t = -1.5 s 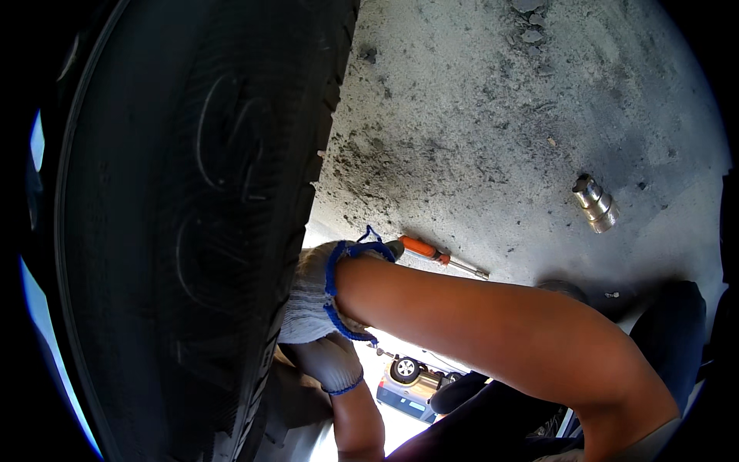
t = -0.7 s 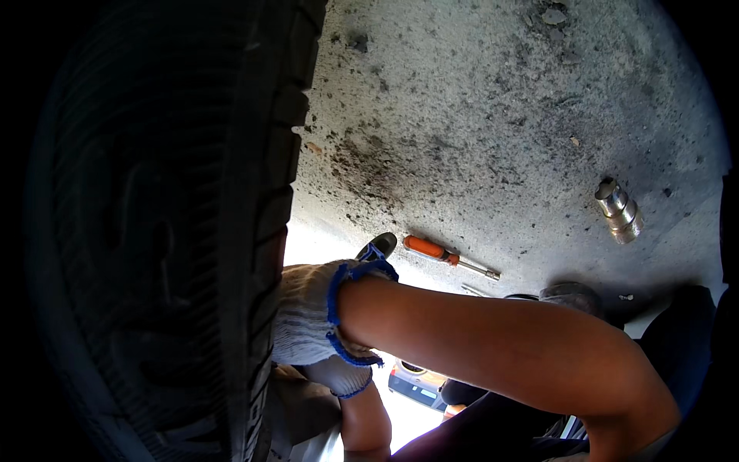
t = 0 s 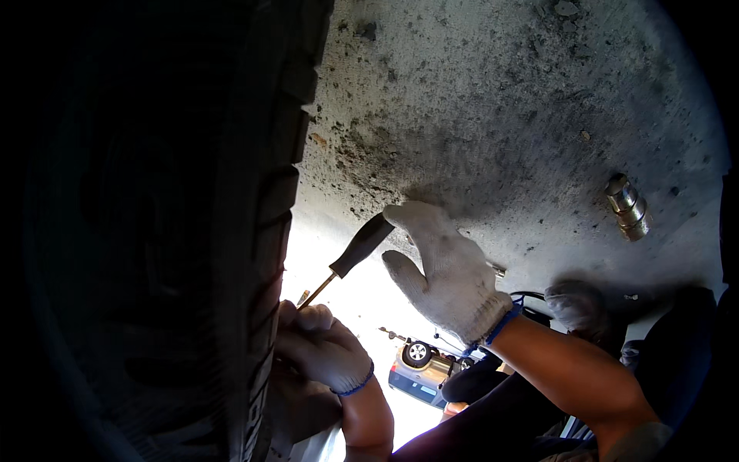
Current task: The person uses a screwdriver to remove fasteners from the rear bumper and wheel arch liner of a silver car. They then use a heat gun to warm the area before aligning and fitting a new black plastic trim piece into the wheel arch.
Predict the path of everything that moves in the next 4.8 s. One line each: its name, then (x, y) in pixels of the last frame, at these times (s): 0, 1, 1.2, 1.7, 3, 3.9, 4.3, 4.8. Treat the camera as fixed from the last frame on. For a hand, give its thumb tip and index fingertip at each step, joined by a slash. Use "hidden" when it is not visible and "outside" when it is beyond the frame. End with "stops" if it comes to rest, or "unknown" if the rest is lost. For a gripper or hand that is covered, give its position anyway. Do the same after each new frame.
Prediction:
long screwdriver with dark gray-blue handle: (345, 262) (371, 269) (377, 275) (355, 263) (332, 250) (328, 254) (326, 252) (329, 263)
left hand: (267, 331)/(273, 314) (269, 346)/(265, 321) (271, 345)/(269, 325) (269, 345)/(274, 320) (274, 349)/(260, 322) (277, 351)/(263, 319) (275, 348)/(258, 319) (276, 342)/(263, 319)
right hand: (393, 256)/(402, 210) (409, 245)/(408, 207) (420, 252)/(421, 213) (391, 237)/(391, 198) (333, 223)/(343, 206) (332, 217)/(332, 235) (328, 218)/(330, 235) (329, 228)/(336, 243)

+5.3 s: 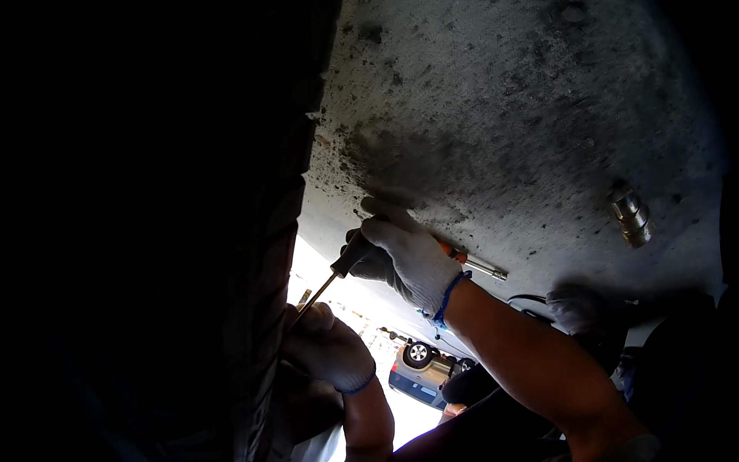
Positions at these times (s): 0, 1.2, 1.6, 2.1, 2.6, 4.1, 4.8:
left hand: (290, 331)/(286, 308) (358, 263)/(328, 247) (351, 258)/(328, 245) (354, 263)/(331, 243) (355, 253)/(333, 242) (352, 258)/(334, 246) (354, 259)/(334, 243)
right hand: (367, 224)/(366, 210) (352, 209)/(359, 235) (358, 204)/(357, 229) (357, 204)/(361, 238) (357, 205)/(367, 231) (339, 209)/(350, 215) (338, 212)/(342, 214)

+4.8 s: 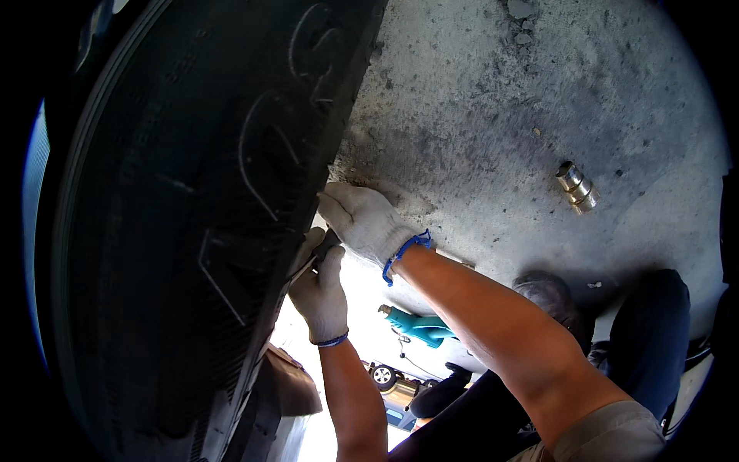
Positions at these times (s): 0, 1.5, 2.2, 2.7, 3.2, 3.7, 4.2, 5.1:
long screwdriver with dark gray-blue handle: (322, 247) hidden (460, 459) stops
left hand: (334, 248)/(315, 234) (421, 449)/(393, 420) outside outside outside unknown
right hand: (323, 202)/(325, 207) (501, 342)/(491, 302) unknown

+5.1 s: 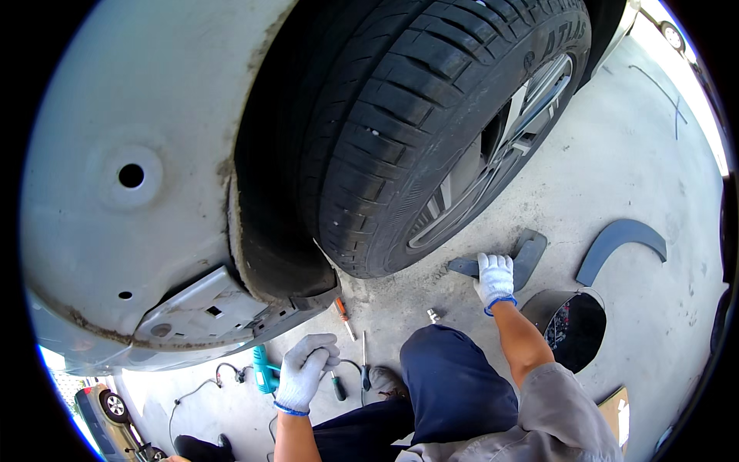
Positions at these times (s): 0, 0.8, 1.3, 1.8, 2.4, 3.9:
black plastic L-shaped mud flap: (515, 263) (398, 304) (349, 313) (323, 302) (318, 302) (315, 302)
left hand: (323, 353)/(331, 341) (305, 352)/(307, 343) (301, 349)/(306, 341) (321, 350)/(323, 340) (360, 335)/(351, 307) (333, 343)/(332, 311)
right hand: (476, 281)/(482, 254) (391, 333)/(386, 297) (353, 333)/(336, 297) (331, 323)/(316, 283) (318, 319)/(313, 280) (320, 315)/(321, 301)

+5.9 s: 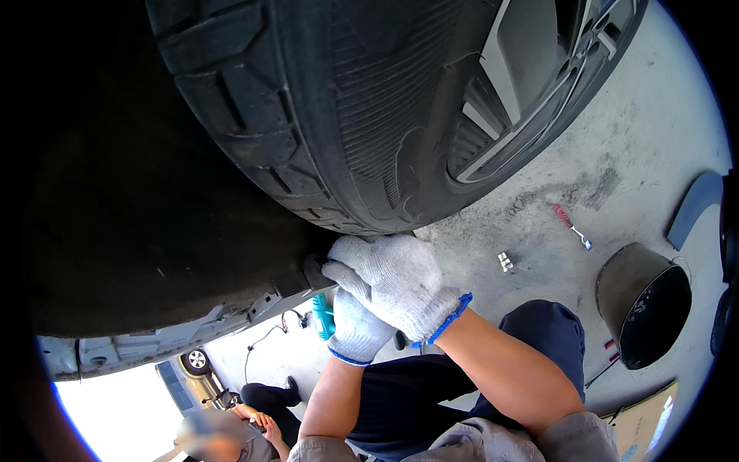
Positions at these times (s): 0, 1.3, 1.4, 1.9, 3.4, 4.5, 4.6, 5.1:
long screwdriver with dark gray-blue handle: (423, 324) (423, 324) (423, 324) (423, 324) (467, 264) (455, 234) (457, 233) (459, 228)
black plastic L-shaped mud flap: (320, 270) (325, 266) (323, 267) (320, 268) (360, 255) (354, 249) stops
left hand: (402, 291)/(392, 259) (407, 296)/(394, 275) (408, 295)/(395, 273) (409, 294)/(394, 266) (410, 274)/(437, 255) (377, 232)/(394, 235) stops
right hand: (336, 276)/(336, 265) (334, 272)/(340, 260) (332, 273)/(339, 263) (328, 267)/(338, 258) (506, 263)/(506, 237) (490, 245)/(495, 221) (490, 244)/(496, 221) (497, 229)/(501, 206)

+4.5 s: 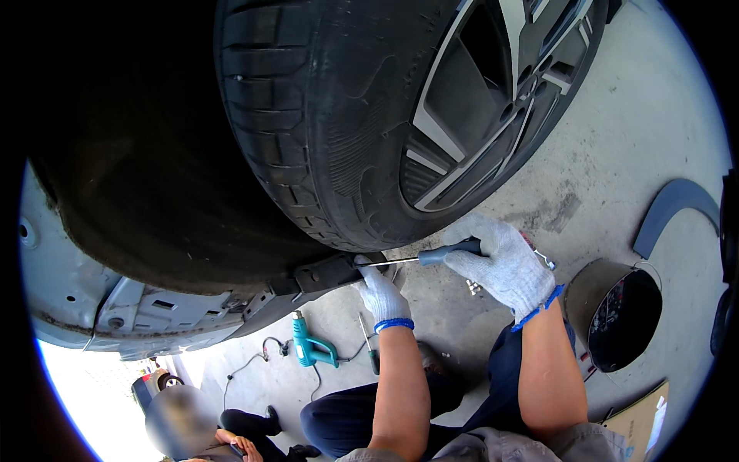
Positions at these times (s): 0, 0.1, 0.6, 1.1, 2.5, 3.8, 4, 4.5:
long screwdriver with dark gray-blue handle: (425, 258) (427, 256) (427, 252) (433, 252) (428, 243) (429, 247) (429, 246) (430, 240)
black plastic L-shaped mud flap: (336, 271) (338, 270) (341, 269) (345, 266) (342, 266) (344, 266) (345, 267) (358, 262)
right hand: (451, 259)/(456, 241) (451, 259)/(456, 240) (456, 245)/(459, 227) (460, 229)/(470, 229) (453, 226)/(461, 215) (455, 239)/(464, 232) (455, 249)/(460, 225) (454, 238)/(456, 213)

